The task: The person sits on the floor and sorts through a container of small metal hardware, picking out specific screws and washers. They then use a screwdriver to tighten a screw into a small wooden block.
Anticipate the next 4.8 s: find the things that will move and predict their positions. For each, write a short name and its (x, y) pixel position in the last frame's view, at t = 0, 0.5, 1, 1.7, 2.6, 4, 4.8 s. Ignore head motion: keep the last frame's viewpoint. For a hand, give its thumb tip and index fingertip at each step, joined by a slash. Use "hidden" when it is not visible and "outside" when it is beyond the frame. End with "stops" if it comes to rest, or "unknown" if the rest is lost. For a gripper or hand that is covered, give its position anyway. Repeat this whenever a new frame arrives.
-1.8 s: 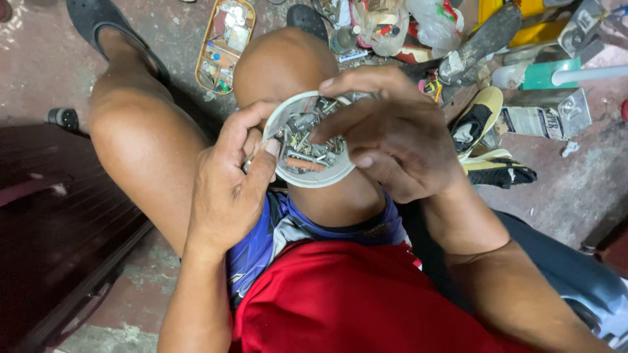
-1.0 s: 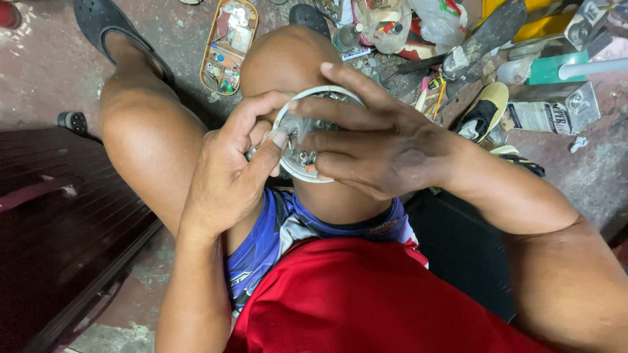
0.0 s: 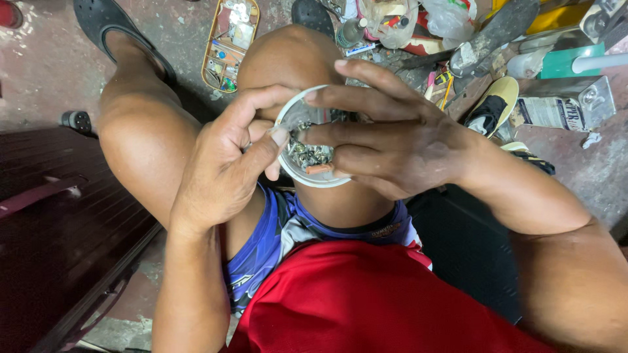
left hand: (284, 134)/(293, 97) (277, 124)/(289, 93) (279, 121)/(291, 91) (289, 123)/(300, 91) (286, 123)/(294, 87) stops
right hand: (341, 168)/(347, 159) (341, 164)/(341, 151) (338, 161)/(341, 150) (323, 158)/(335, 142) (333, 158)/(336, 151) (353, 178)/(366, 172) (347, 183)/(345, 172)

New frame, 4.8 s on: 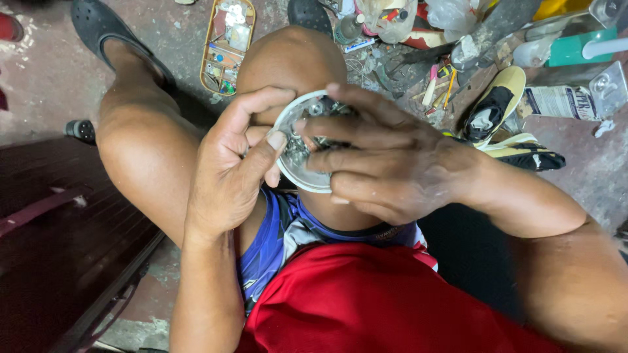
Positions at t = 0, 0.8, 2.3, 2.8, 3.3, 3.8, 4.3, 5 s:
round white plastic tub of hardware: (322, 141) (323, 142) (329, 138) (337, 115) (336, 114) (338, 117) (335, 120) (336, 125)
left hand: (283, 135)/(288, 97) (283, 137)/(289, 99) (284, 136)/(284, 96) (311, 145)/(280, 99) (348, 152)/(374, 107) (365, 170)/(353, 126) (372, 165)/(360, 125) (364, 161)/(346, 134)
right hand: (346, 189)/(343, 178) (348, 178)/(360, 174) (397, 152)/(403, 152) (398, 46)/(368, 66) (389, 46)/(365, 68) (390, 47)/(365, 69) (388, 53)/(365, 74) (387, 57)/(366, 80)

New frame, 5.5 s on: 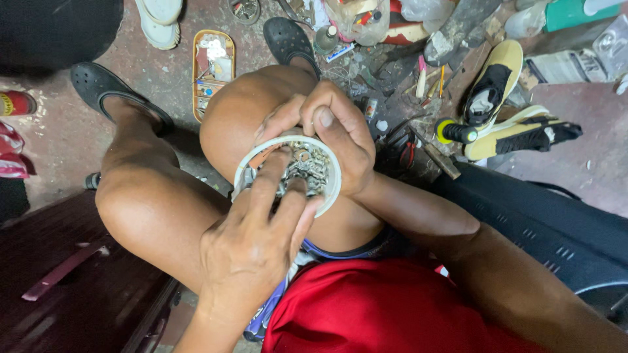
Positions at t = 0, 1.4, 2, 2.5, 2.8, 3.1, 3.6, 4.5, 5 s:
left hand: (316, 201)/(299, 180) (306, 199)/(288, 182) (303, 199)/(291, 180) (299, 182)/(289, 175) (298, 190)/(289, 172) (301, 182)/(288, 179) (294, 174)/(286, 167) (288, 175)/(285, 162) (294, 173)/(286, 161)
right hand: (321, 111)/(311, 131) (315, 118)/(305, 135) (314, 120)/(305, 135) (318, 122)/(307, 137) (318, 123)/(307, 142) (316, 123)/(305, 140) (310, 129)/(299, 142) (314, 127)/(301, 140) (316, 125)/(302, 136)

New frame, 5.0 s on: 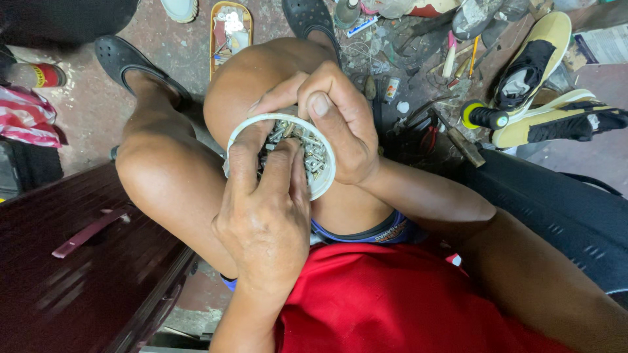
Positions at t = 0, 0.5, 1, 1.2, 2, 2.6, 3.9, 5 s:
round white plastic tub of hardware: (282, 160) (290, 156) (295, 150) (299, 149) (300, 147) (306, 147) (291, 157) (290, 154)
small metal bearing: hidden (255, 199) (244, 192) (245, 190) (241, 192) (231, 185) (236, 207) (242, 209)
left hand: (297, 152)/(288, 139) (285, 159)/(279, 153) (277, 152)/(267, 142) (279, 151)/(267, 136) (285, 157)/(274, 135) (283, 159)/(269, 141) (275, 169)/(260, 161) (276, 168)/(262, 160)
right hand: (319, 101)/(306, 113) (328, 98)/(316, 109) (317, 139)/(310, 142) (301, 149)/(296, 149) (301, 149)/(299, 129) (287, 161)/(290, 148) (332, 167)/(306, 149) (336, 157)/(300, 128)

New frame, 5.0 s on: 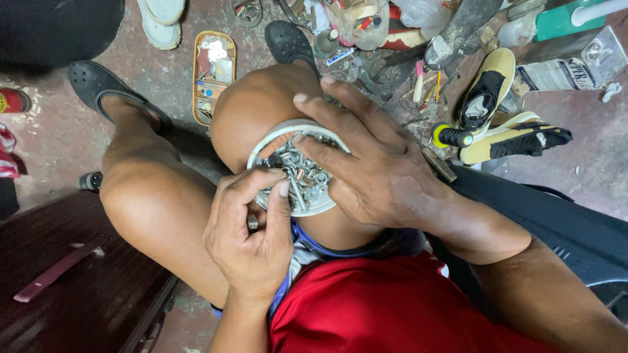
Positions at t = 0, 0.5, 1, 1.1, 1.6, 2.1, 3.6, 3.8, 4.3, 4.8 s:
right hand: (339, 171)/(307, 144) (339, 173)/(309, 150) (341, 182)/(312, 162) (340, 177)/(306, 154) (341, 180)/(307, 153) (331, 173)/(300, 133) (299, 156)/(297, 146) (291, 156)/(282, 143) (290, 156)/(290, 146) (322, 173)/(321, 162)

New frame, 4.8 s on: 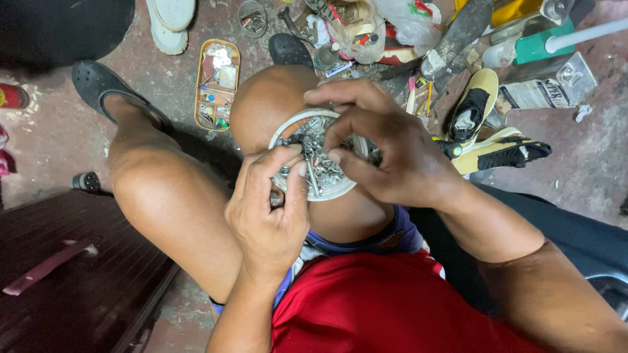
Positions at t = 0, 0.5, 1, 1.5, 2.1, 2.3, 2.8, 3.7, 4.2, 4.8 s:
round white plastic tub of hardware: (318, 155) (319, 151) (311, 150) (308, 153) (308, 156) (309, 154) (308, 156) (308, 160) stops
small metal bearing: (276, 199) (275, 199) (271, 196) (272, 200) (273, 201) (277, 201) (273, 201) (261, 203) stops
left hand: (300, 164)/(289, 151) (303, 164)/(294, 150) (296, 160)/(286, 148) (295, 161)/(283, 151) (293, 163)/(282, 154) (296, 164)/(285, 154) (293, 164)/(282, 154) (290, 171)/(276, 161) stops
right hand: (336, 157)/(335, 146) (329, 157)/(330, 150) (346, 153)/(331, 121) (339, 167)/(333, 139) (332, 163)/(331, 136) (329, 161)/(322, 120) (334, 168)/(335, 148) (316, 174)/(326, 141) (312, 177)/(318, 142) (311, 172)/(321, 137)

